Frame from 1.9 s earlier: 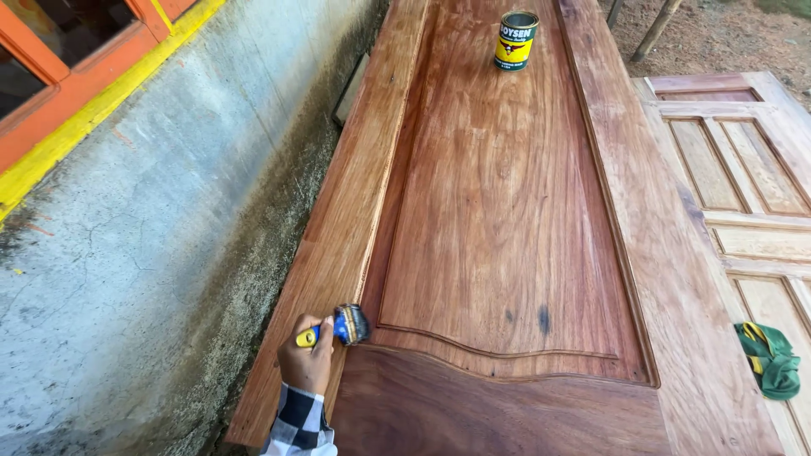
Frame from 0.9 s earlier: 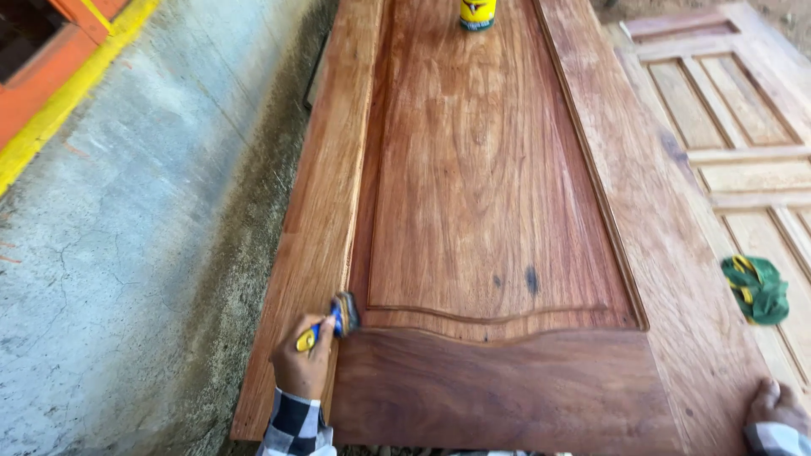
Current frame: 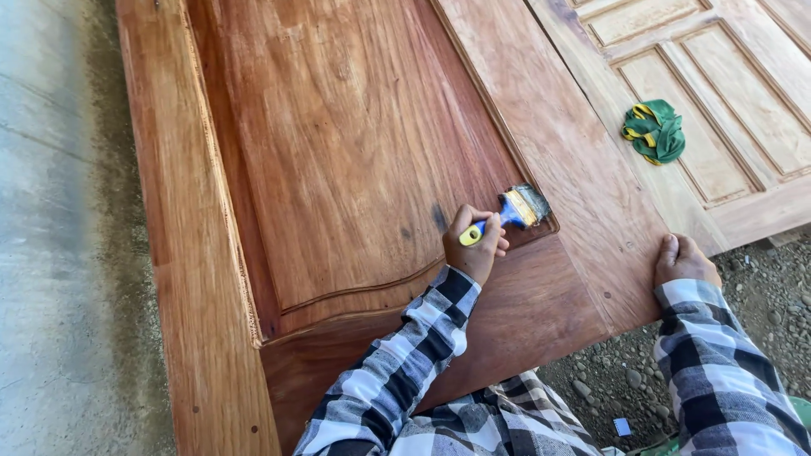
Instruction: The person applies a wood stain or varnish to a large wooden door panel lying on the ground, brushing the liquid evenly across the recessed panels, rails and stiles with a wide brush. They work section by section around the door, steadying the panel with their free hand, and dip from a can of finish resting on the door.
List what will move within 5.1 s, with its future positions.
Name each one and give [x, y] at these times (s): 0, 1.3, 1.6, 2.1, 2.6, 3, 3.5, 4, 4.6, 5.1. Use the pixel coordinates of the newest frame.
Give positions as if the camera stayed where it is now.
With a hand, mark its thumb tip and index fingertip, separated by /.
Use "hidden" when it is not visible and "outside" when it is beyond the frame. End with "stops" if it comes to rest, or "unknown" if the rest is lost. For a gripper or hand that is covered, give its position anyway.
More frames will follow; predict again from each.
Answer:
paintbrush with blue and yellow handle: [507, 215] [509, 224] [503, 220] [370, 270] [366, 272] [249, 296] [230, 311] [264, 323] [370, 328] [467, 324]
left hand: [495, 215]/[492, 220] [503, 211]/[497, 219] [500, 212]/[494, 219] [358, 262]/[355, 264] [351, 266]/[350, 268] [239, 292]/[240, 296] [226, 306]/[224, 313] [248, 321]/[250, 324] [362, 326]/[356, 328] [456, 320]/[452, 312]
right hand: [669, 236]/[670, 239] [676, 248]/[677, 252] [675, 247]/[677, 252] [684, 250]/[687, 255] [684, 248]/[687, 256] [683, 248]/[689, 255] [682, 245]/[686, 254] [693, 245]/[697, 252] [676, 250]/[679, 245] [647, 432]/[644, 435]

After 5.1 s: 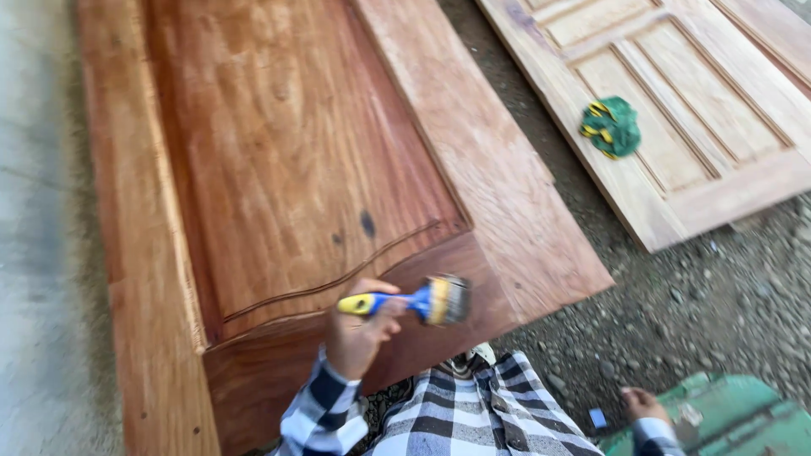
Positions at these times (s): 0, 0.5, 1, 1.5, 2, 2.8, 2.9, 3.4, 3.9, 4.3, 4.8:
paintbrush with blue and yellow handle: [409, 303] [430, 206] [524, 336] [502, 195] [520, 215] [471, 151] [488, 179] [535, 347] [459, 249] [451, 228] [350, 325]
left hand: [398, 301]/[394, 294] [436, 205]/[430, 202] [534, 347]/[514, 337] [516, 186]/[508, 182] [530, 192]/[521, 186] [478, 154]/[474, 149] [495, 189]/[489, 188] [542, 356]/[526, 352] [453, 232]/[449, 235] [455, 227]/[450, 228] [335, 312]/[331, 321]
right hand: [620, 383]/[619, 386] outside outside outside outside outside outside [577, 434]/[576, 432] [583, 425]/[581, 424] [580, 421]/[580, 420] [573, 392]/[573, 393]

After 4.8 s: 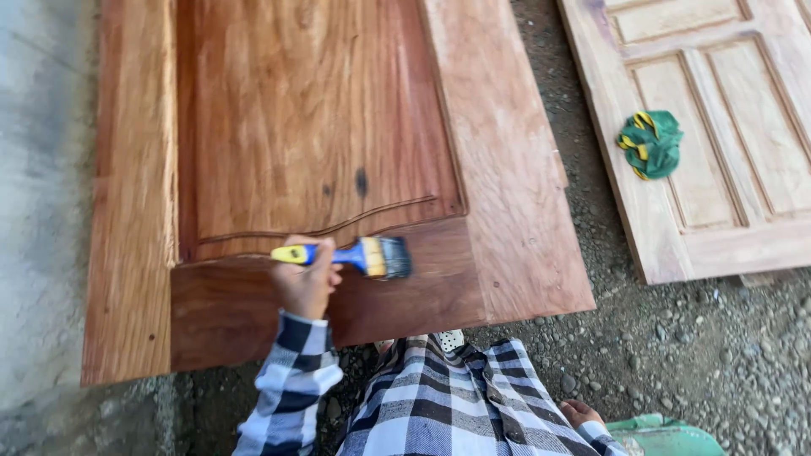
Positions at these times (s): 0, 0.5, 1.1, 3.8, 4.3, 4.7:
paintbrush with blue and yellow handle: [346, 256] [413, 228] [371, 228] [189, 327] [150, 304] [289, 269]
left hand: [334, 239]/[329, 247] [402, 214]/[399, 224] [354, 219]/[351, 225] [181, 318]/[183, 327] [166, 300]/[158, 304] [286, 262]/[281, 265]
right hand: [558, 397]/[558, 398] [550, 364]/[549, 362] [558, 348]/[555, 340] [484, 319]/[476, 300] [464, 315]/[461, 310] [401, 296]/[391, 278]

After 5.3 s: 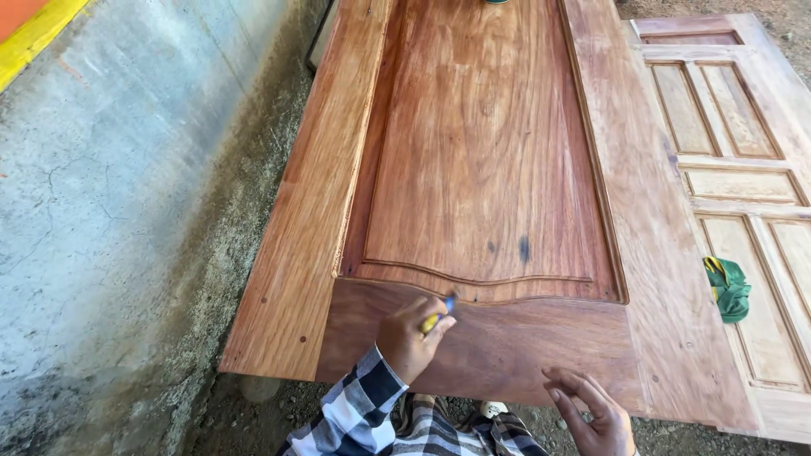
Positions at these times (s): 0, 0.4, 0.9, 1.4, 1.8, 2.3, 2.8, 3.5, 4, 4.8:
paintbrush with blue and yellow handle: [438, 315] [532, 375] [604, 326] [673, 325] [716, 335] [645, 321] [654, 218] [685, 358] [670, 203] [613, 270]
left hand: [456, 321]/[445, 320] [552, 396]/[537, 370] [464, 320]/[456, 311] [431, 328]/[422, 319] [435, 342]/[420, 320] [432, 346]/[416, 322] [433, 349]/[410, 310] [421, 344]/[401, 307] stops
right hand: [555, 393]/[553, 372] [526, 400]/[528, 370] [621, 324]/[622, 318] [697, 323]/[703, 324] [734, 341]/[739, 340] [654, 315]/[644, 309] [664, 222]/[660, 223] [686, 341]/[684, 346] [696, 191]/[682, 201] [621, 246]/[617, 247]

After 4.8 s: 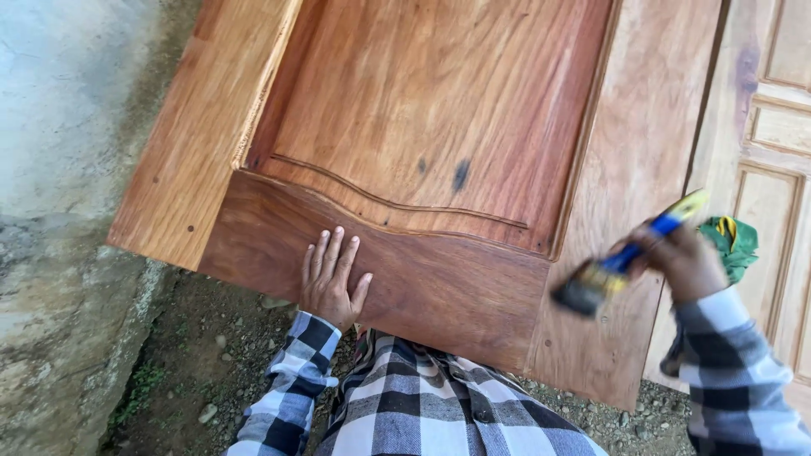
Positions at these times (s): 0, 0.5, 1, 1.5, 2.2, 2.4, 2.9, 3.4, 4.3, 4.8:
paintbrush with blue and yellow handle: [626, 256] [596, 203] [588, 187] [616, 169] [663, 94] [627, 103] [591, 245] [432, 177] [445, 196] [416, 163]
left hand: [367, 276]/[352, 236] [368, 277]/[354, 239] [366, 274]/[354, 239] [366, 275]/[354, 240] [367, 276]/[357, 243] [367, 275]/[356, 241] [366, 269]/[354, 236] [315, 256]/[299, 222] [159, 172]/[135, 142] [170, 176]/[150, 146]
right hand: [649, 230]/[644, 230] [596, 178]/[604, 182] [574, 163]/[589, 159] [608, 149]/[627, 151] [660, 95]/[662, 99] [639, 111]/[645, 102] [602, 246]/[602, 233] [451, 172]/[457, 167] [445, 208]/[455, 210] [438, 163]/[451, 163]

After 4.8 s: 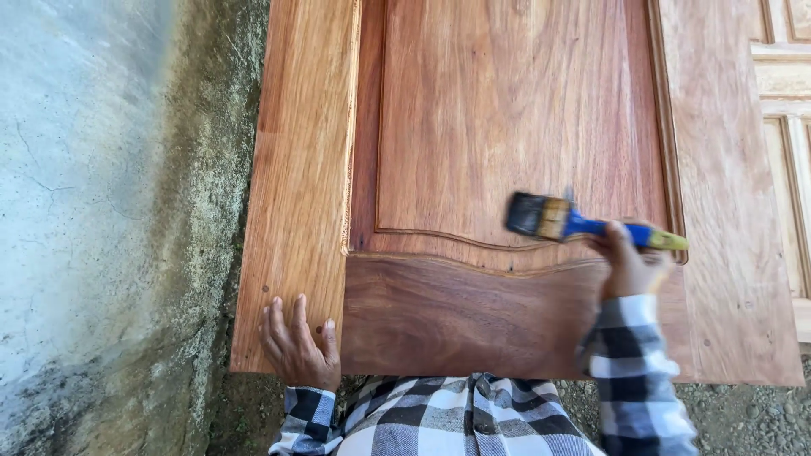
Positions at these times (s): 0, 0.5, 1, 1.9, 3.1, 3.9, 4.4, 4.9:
paintbrush with blue and yellow handle: [588, 227] [625, 247] [688, 258] [765, 240] [650, 187] [503, 237] [686, 250] [506, 244]
right hand: [623, 224]/[634, 219] [655, 247]/[667, 241] [718, 255]/[728, 252] [755, 244]/[772, 244] [650, 199]/[656, 193] [527, 231]/[526, 227] [696, 241]/[702, 242] [510, 241]/[523, 233]

